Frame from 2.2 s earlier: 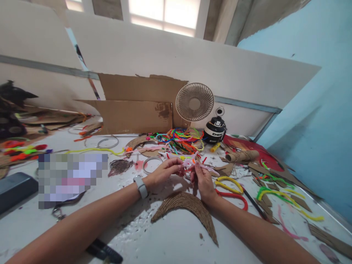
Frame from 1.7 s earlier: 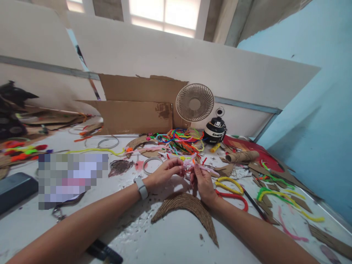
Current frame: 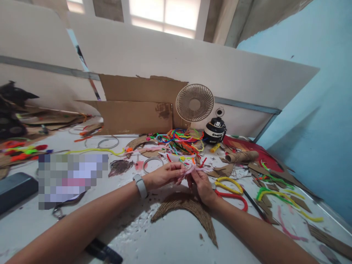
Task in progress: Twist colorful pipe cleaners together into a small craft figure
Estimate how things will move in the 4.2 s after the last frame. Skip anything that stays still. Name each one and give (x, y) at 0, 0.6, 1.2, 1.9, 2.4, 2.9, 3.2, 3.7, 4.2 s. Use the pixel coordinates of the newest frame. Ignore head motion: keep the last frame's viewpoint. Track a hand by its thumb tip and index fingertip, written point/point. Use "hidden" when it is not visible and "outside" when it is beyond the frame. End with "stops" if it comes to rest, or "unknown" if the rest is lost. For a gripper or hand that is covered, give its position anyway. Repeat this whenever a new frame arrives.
pink pipe cleaner figure: (188, 169) (188, 174) (187, 179) (185, 175) (186, 173) (182, 170) stops
left hand: (186, 171)/(183, 176) (186, 179)/(186, 186) (184, 187)/(180, 191) (182, 179)/(181, 184) (180, 178)/(177, 182) (180, 170)/(180, 174) (179, 163)/(179, 171) (181, 165)/(179, 169) (182, 165)/(178, 173)
right hand: (191, 168)/(190, 181) (191, 167)/(192, 176) (188, 170)/(190, 182) (190, 167)/(186, 169) (195, 159)/(191, 159) (188, 167)/(186, 178) (187, 168)/(188, 178) (185, 171)/(187, 182) (186, 171)/(184, 181)

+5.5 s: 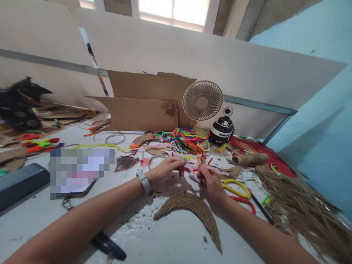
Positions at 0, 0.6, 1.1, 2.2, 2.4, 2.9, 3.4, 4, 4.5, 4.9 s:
pink pipe cleaner figure: (193, 172) (193, 179) (190, 168) (190, 166) (190, 166) (189, 168) (192, 166) (190, 168) stops
left hand: (187, 162)/(184, 173) (191, 183)/(191, 186) (190, 164)/(190, 167) (190, 160)/(191, 164) (189, 161)/(191, 165) (189, 166)/(189, 169) (191, 165)/(191, 166) (188, 162)/(188, 164) (188, 163)/(187, 165) (185, 156)/(187, 162)
right hand: (199, 165)/(199, 175) (194, 169)/(196, 180) (192, 170)/(188, 173) (194, 166)/(192, 172) (195, 167)/(194, 175) (193, 170)/(195, 179) (198, 163)/(198, 168) (194, 167)/(196, 175) stops

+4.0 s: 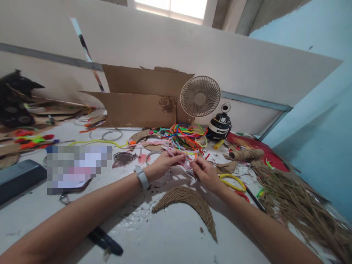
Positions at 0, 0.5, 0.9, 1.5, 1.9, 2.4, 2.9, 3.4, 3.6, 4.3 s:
left hand: (185, 157)/(185, 159) (185, 158)/(184, 161) (183, 152)/(185, 158) (182, 153)/(181, 154) (184, 156)/(184, 159) (186, 157)/(186, 155) (187, 163)/(189, 161) (186, 166)/(192, 166) (186, 167)/(192, 168) (186, 163)/(185, 160)
right hand: (192, 163)/(193, 169) (191, 162)/(192, 169) (192, 160)/(194, 167) (191, 161)/(189, 159) (191, 162)/(191, 161) (191, 163)/(192, 162) (192, 162)/(192, 159) (191, 164)/(189, 159) (191, 165)/(188, 159) (192, 168)/(187, 160)

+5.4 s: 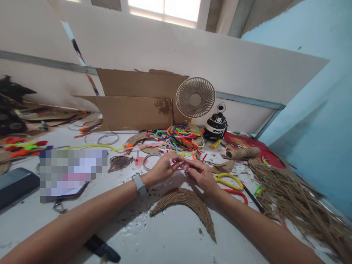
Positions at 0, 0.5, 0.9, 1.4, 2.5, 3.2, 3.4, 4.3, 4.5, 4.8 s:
left hand: (183, 163)/(184, 164) (184, 162)/(183, 164) (185, 168)/(186, 158) (188, 174)/(187, 160) (187, 173)/(185, 158) stops
right hand: (188, 166)/(184, 160) (190, 161)/(191, 164) (190, 162)/(192, 168) (189, 163)/(188, 168) (191, 164)/(188, 166) (189, 168)/(186, 170) (188, 169)/(185, 171) (190, 166)/(187, 168) (191, 165)/(189, 167) (192, 164)/(190, 168)

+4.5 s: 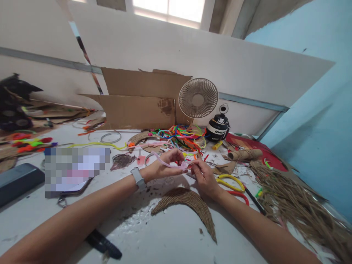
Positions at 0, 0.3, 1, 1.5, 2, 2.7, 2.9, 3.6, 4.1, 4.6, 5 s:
left hand: (185, 170)/(184, 161) (186, 173)/(184, 164) (187, 173)/(184, 165) (186, 171)/(183, 166) (185, 164)/(187, 157) (186, 161)/(187, 165) (187, 162)/(187, 164) (186, 163)/(185, 165) (187, 164)/(186, 166) (186, 164)/(185, 164) (185, 168)/(184, 169)
right hand: (193, 165)/(191, 167) (194, 164)/(192, 168) (190, 166)/(189, 169) (191, 165)/(190, 169) (193, 162)/(192, 165) (192, 164)/(191, 164) (192, 164)/(191, 164) (191, 168)/(186, 161) (191, 170)/(186, 161) (190, 168)/(186, 162) (188, 168)/(187, 173)

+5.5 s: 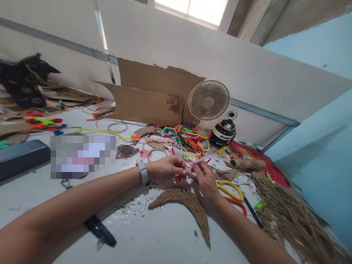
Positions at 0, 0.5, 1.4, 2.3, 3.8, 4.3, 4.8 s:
pink pipe cleaner figure: (189, 170) (192, 167) (193, 164) (188, 168) stops
left hand: (189, 173)/(188, 173) (192, 167)/(190, 173) (191, 166)/(188, 171) (188, 164)/(183, 168) (183, 171)/(189, 169) (183, 170)/(189, 168) (186, 167)/(188, 168)
right hand: (195, 166)/(192, 169) (199, 163)/(196, 166) (199, 163)/(200, 157) (192, 169)/(189, 168) (189, 170)/(185, 169) stops

